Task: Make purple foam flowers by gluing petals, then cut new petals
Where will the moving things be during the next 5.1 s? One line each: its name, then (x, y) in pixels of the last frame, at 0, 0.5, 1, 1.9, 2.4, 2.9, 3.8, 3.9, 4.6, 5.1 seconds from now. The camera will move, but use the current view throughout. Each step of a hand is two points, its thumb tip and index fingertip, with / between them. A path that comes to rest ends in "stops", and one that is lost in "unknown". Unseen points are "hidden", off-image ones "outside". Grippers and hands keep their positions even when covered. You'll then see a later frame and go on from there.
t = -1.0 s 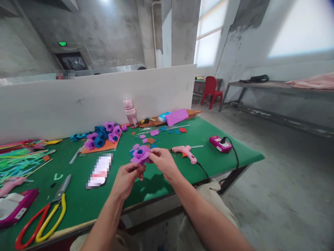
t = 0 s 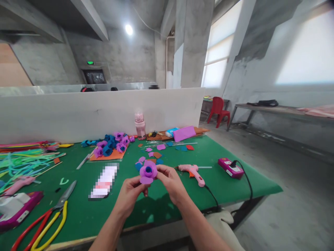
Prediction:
purple foam flower with blue center on wire stem: (148, 172) (145, 169) (146, 165) (141, 168) (142, 167) (141, 166) (139, 165) (139, 166) (135, 164) (142, 166)
left hand: (151, 183)/(150, 190) (150, 181)/(151, 183) (143, 175)/(144, 174) (140, 175)/(140, 176) (137, 173)/(139, 172) (143, 174)/(143, 172) (141, 174)/(141, 170) (141, 174)/(141, 170) (137, 172)/(136, 170) (143, 174)/(142, 169)
right hand: (151, 171)/(148, 173) (146, 179)/(145, 171) (146, 174)/(147, 170) (143, 177)/(144, 172) (144, 176)/(145, 171) (144, 176)/(146, 173) (145, 175)/(144, 172) (145, 175)/(144, 171) (144, 180)/(140, 171) (144, 175)/(147, 174)

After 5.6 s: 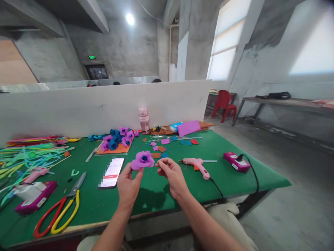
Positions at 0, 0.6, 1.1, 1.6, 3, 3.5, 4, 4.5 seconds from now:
purple foam flower with blue center on wire stem: (143, 160) (137, 157) (137, 155) (135, 156) (138, 157) stops
pink hot glue gun: (197, 165) (197, 165) (197, 163) (185, 150) (165, 161) stops
left hand: (144, 168)/(142, 163) (141, 165)/(139, 160) (139, 162)/(139, 162) (138, 163)/(138, 163) (140, 164)/(140, 163) stops
right hand: (158, 161)/(158, 164) (173, 155)/(170, 156) (201, 171)/(202, 171) (180, 158)/(179, 157) (165, 172)/(163, 174) stops

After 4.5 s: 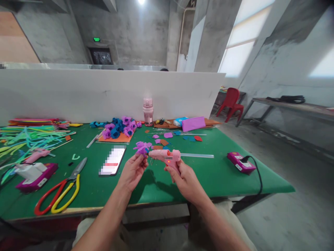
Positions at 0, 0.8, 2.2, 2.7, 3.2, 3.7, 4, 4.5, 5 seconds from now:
purple foam flower with blue center on wire stem: (142, 148) (143, 148) (142, 146) (144, 147) (148, 148) (149, 148) (149, 149) (148, 147) (152, 149)
pink hot glue gun: (169, 156) (169, 156) (196, 148) (197, 153) (202, 156) stops
left hand: (144, 155)/(143, 156) (145, 156)/(145, 156) (144, 154)/(144, 154) (146, 154)/(146, 153) (151, 156)/(149, 152) (152, 156)/(150, 152) (152, 156)/(150, 152) (151, 156)/(149, 154) (155, 158)/(153, 155)
right hand: (168, 167)/(165, 167) (169, 168)/(165, 166) (194, 150)/(198, 157) (196, 148)/(198, 152) (158, 158)/(153, 152) (158, 160)/(153, 153) (159, 163)/(151, 154) (162, 155)/(157, 157) (158, 157)/(158, 157)

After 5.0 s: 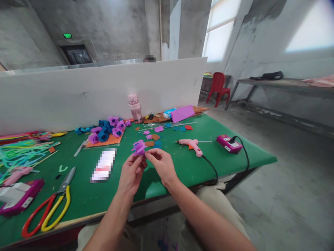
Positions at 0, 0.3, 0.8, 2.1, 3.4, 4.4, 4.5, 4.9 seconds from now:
purple foam flower with blue center on wire stem: (139, 147) (139, 148) (140, 148) (148, 147) (148, 148) (142, 152) stops
left hand: (143, 156)/(142, 153) (144, 156)/(141, 152) (144, 157)/(143, 155) (136, 158)/(135, 161) (133, 157)/(132, 155) (128, 156)/(131, 157) (136, 157)/(135, 158) (144, 159)/(148, 164)
right hand: (146, 154)/(146, 154) (145, 156)/(144, 155) (149, 154)/(150, 155) (148, 159)/(149, 162) (149, 161)/(149, 162) (145, 166)/(144, 168) (145, 164)/(145, 166) (144, 165)/(142, 170)

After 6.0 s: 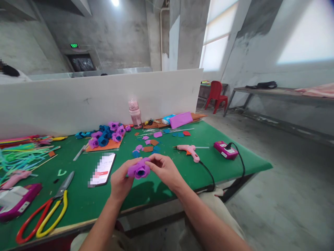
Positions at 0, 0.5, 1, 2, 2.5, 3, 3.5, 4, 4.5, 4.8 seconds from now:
purple foam flower with blue center on wire stem: (139, 169) (142, 164) (140, 156) (140, 177) (145, 181) (135, 164) (140, 167) (139, 168) (138, 168) (131, 156)
left hand: (137, 169)/(141, 162) (142, 169)/(142, 164) (145, 164)/(144, 163) (139, 173)/(142, 165) (142, 175)/(149, 170) (138, 168)/(140, 170) (136, 169)/(141, 163) (137, 170)/(141, 164) (140, 170)/(141, 164) (137, 163)/(139, 163)
right hand: (145, 163)/(145, 165) (151, 154)/(148, 158) (146, 163)/(147, 164) (149, 159)/(148, 169) (146, 172)/(151, 173) (157, 152)/(151, 161) (162, 149)/(157, 156) (146, 162)/(148, 167) (147, 160)/(148, 166) (151, 156)/(148, 163)

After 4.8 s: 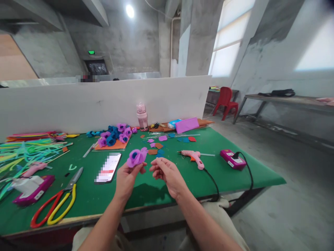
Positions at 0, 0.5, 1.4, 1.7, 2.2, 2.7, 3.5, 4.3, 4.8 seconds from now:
purple foam flower with blue center on wire stem: (137, 157) (144, 163) (143, 164) (143, 165) (148, 157) (148, 160) (146, 170) (138, 164) (125, 160)
right hand: (156, 158)/(153, 164) (154, 159)/(152, 162) (158, 159)/(155, 167) (146, 172)/(147, 165) (149, 165)/(150, 164) (148, 168)/(149, 161) (154, 162)/(154, 170) (156, 162)/(154, 166) (169, 134)/(168, 137)

